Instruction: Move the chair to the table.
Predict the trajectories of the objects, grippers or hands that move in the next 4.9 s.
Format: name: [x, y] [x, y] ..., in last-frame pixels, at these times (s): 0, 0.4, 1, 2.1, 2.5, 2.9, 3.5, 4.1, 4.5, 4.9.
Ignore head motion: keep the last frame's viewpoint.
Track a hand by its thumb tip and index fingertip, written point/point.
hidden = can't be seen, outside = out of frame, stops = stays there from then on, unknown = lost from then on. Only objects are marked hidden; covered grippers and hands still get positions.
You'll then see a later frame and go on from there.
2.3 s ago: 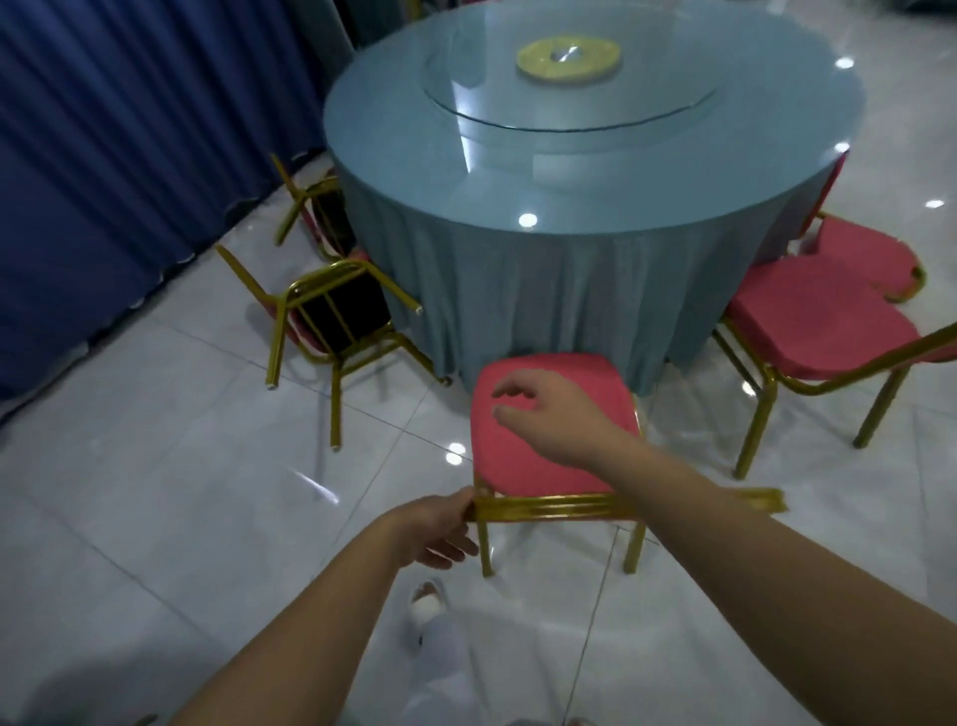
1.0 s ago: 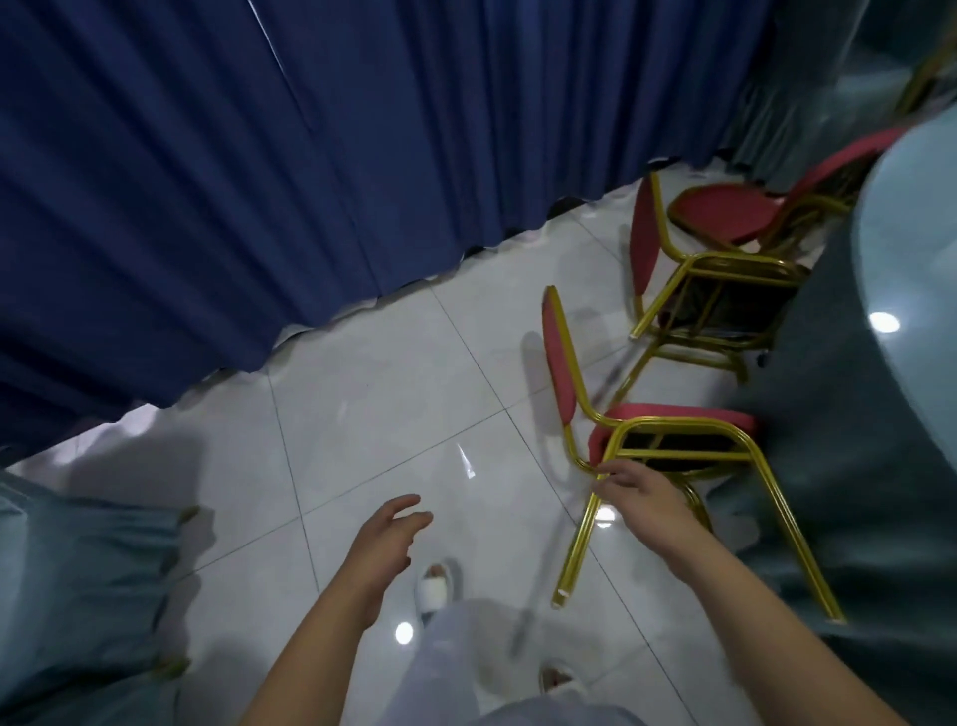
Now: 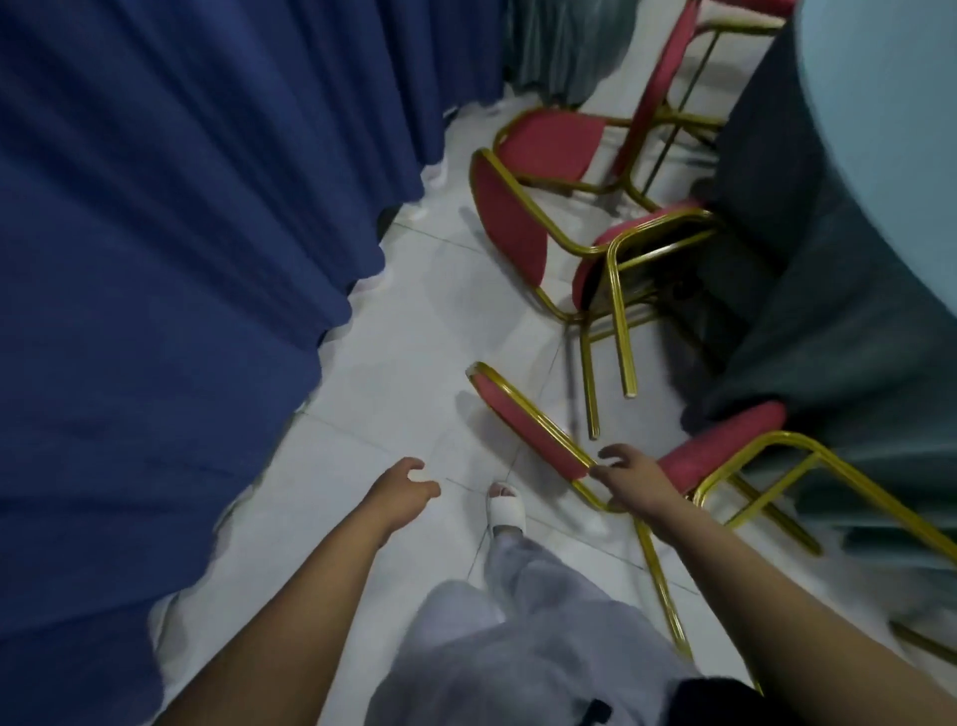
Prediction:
red chair with gold frame: [658, 467] [658, 467] [659, 482] [689, 545] [762, 648] [838, 665] [806, 597] stops
left hand: [437, 487]/[427, 466] [447, 404]/[439, 371] [487, 386]/[504, 377] [501, 487]/[573, 503] [531, 592]/[593, 610] outside [638, 696]/[673, 661] [405, 278]/[420, 266] [402, 205]/[412, 197] [427, 88]/[434, 82]
right hand: [589, 469]/[595, 461] [570, 440]/[590, 442] [534, 433]/[544, 419] [588, 578]/[581, 548] outside outside outside [501, 315]/[527, 291] [522, 199]/[536, 180] [541, 99]/[554, 93]

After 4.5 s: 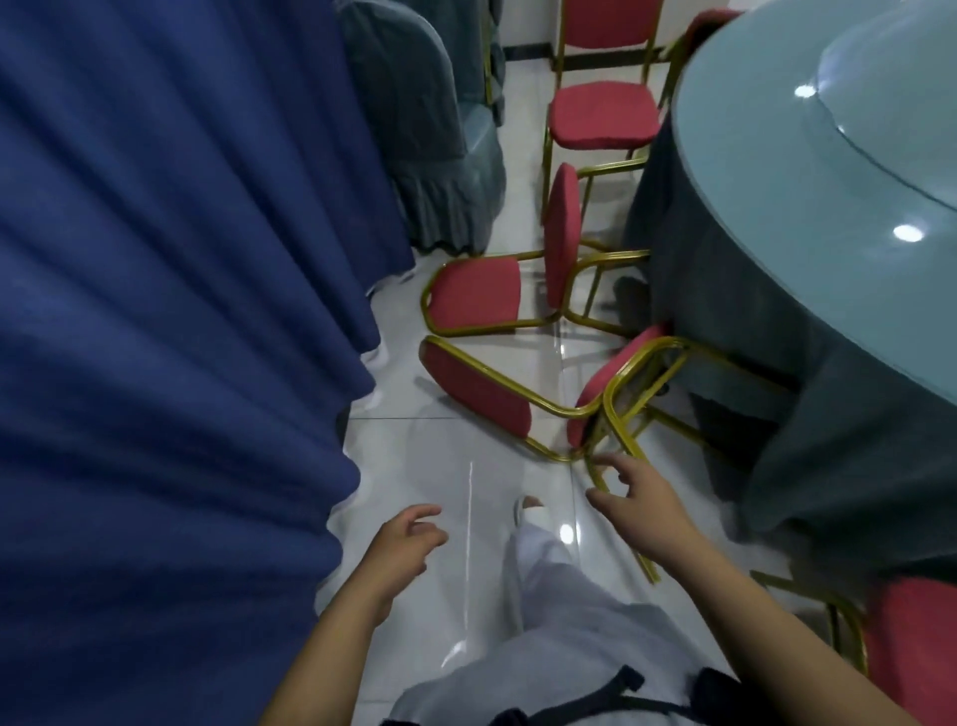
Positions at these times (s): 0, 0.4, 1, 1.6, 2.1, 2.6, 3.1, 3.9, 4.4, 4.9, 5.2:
red chair with gold frame: [576, 404] [576, 404] [576, 404] [585, 398] [579, 354] [607, 371] [643, 431] [697, 483] [747, 528] stops
left hand: [442, 535]/[445, 513] [405, 366]/[409, 354] [397, 331]/[399, 330] [431, 348]/[446, 350] [440, 292]/[451, 295] [490, 316]/[541, 305] [484, 348]/[522, 347] [504, 385]/[530, 384] [469, 278]/[489, 273] [400, 193]/[411, 184] [398, 190]/[406, 182]
right hand: [583, 490]/[583, 456] [530, 344]/[534, 327] [499, 363]/[523, 358] [504, 392]/[505, 381] [487, 337]/[495, 325] [537, 399]/[544, 378] [602, 477]/[653, 450] [609, 440]/[639, 447] [483, 281]/[516, 274] [433, 191]/[453, 190] [463, 164]/[476, 164]

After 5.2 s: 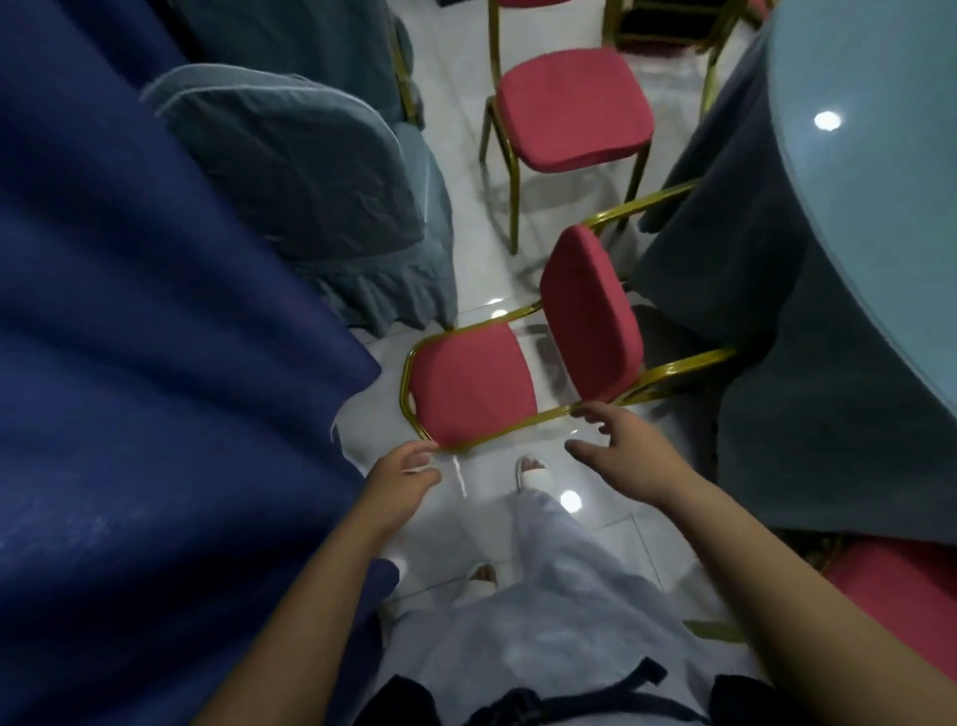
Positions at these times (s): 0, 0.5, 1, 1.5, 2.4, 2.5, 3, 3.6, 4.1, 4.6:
red chair with gold frame: [546, 352] [546, 352] [546, 352] [515, 363] [566, 251] [604, 253] [697, 212] [705, 161] [608, 42] [608, 42]
left hand: [436, 473]/[440, 446] [399, 418]/[404, 415] [410, 404]/[397, 408] [409, 408]/[403, 412] [502, 294]/[496, 265] [514, 275]/[509, 243] [594, 218]/[616, 148] [615, 232]/[659, 202] [525, 18]/[540, 8] outside
right hand: [564, 444]/[569, 412] [538, 367]/[548, 362] [512, 384]/[527, 379] [512, 378]/[518, 378] [558, 322]/[549, 328] [626, 306]/[607, 328] [724, 298]/[729, 292] [715, 267]/[713, 216] outside outside

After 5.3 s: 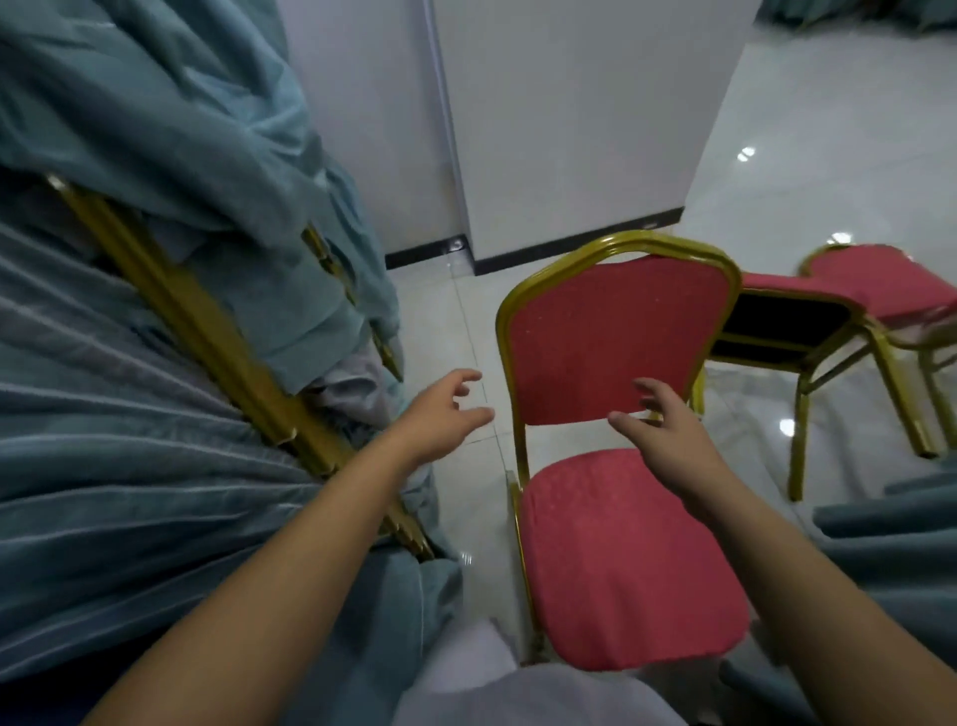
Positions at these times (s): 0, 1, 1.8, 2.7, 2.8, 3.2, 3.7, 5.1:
red chair with gold frame: [621, 457] [684, 531] [662, 544] stops
red chair with gold frame: [785, 329] [785, 329] [785, 329] [785, 329] [785, 329] [721, 348] [737, 319] [827, 460]
left hand: [496, 406]/[482, 371] [707, 269]/[749, 245] [681, 143]/[698, 150] [743, 166]/[740, 173] [743, 189]/[739, 194] [738, 263]/[727, 265] [761, 227]/[742, 230] [891, 66]/[888, 73]
right hand: [610, 407]/[630, 375] [767, 267]/[823, 259] [752, 182]/[796, 185] [738, 205]/[740, 229] [733, 228]/[720, 254] [697, 297]/[674, 301] [702, 277]/[686, 272] [854, 81]/[852, 97]

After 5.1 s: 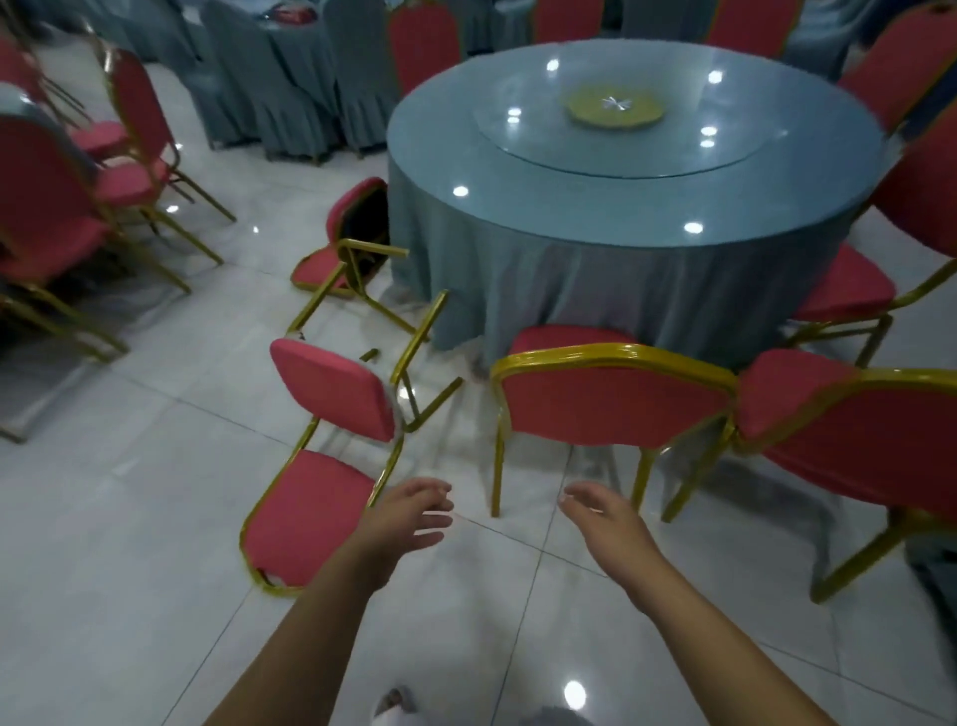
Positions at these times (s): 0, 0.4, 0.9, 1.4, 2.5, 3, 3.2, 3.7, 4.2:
red chair with gold frame: [329, 442] [329, 442] [329, 442] [329, 442] [334, 464] [278, 426] [239, 383] [209, 307] [451, 389]
left hand: [441, 497]/[450, 494] [222, 507]/[228, 497] [173, 420]/[169, 413] [143, 407]/[152, 403] [268, 500]/[270, 503] [198, 449]/[208, 447] [146, 408]/[159, 398] [105, 294]/[137, 278] [124, 257]/[138, 255]
right hand: [559, 492]/[559, 487] [344, 459]/[353, 457] [308, 375]/[325, 375] [249, 405]/[287, 405] [341, 529]/[350, 548] [262, 509]/[275, 516] [216, 469]/[239, 489] [149, 312]/[183, 317] [126, 206]/[146, 198]

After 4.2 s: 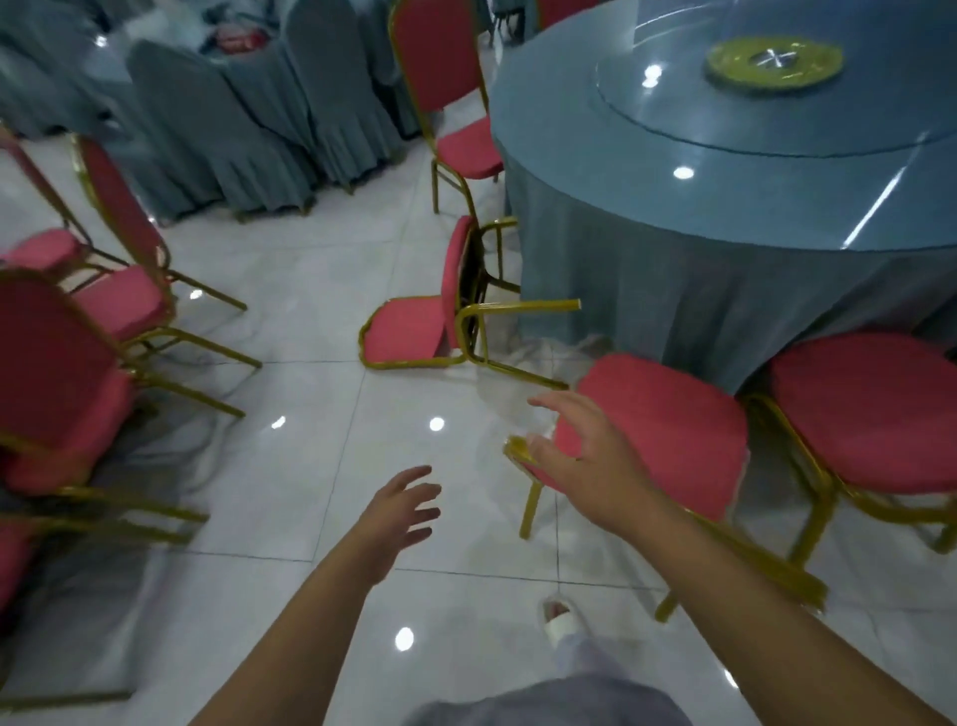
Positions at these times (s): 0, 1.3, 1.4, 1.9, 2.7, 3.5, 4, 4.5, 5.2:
red chair with gold frame: [441, 307] [441, 307] [441, 307] [441, 307] [441, 307] [425, 314] [371, 232] [357, 161] [358, 164]
left hand: [437, 489]/[436, 471] [273, 209]/[278, 207] [276, 193]/[282, 193] [321, 157]/[327, 159] [340, 212]/[342, 214] [401, 299]/[405, 301] [352, 220]/[360, 224] [344, 119]/[357, 132] [337, 143]/[346, 145]
right hand: [526, 433]/[525, 400] [356, 215]/[363, 216] [359, 203]/[364, 204] [361, 163]/[370, 168] [314, 258]/[315, 269] [377, 345]/[377, 348] [319, 278]/[314, 288] [296, 167]/[300, 183] [322, 187]/[321, 190]

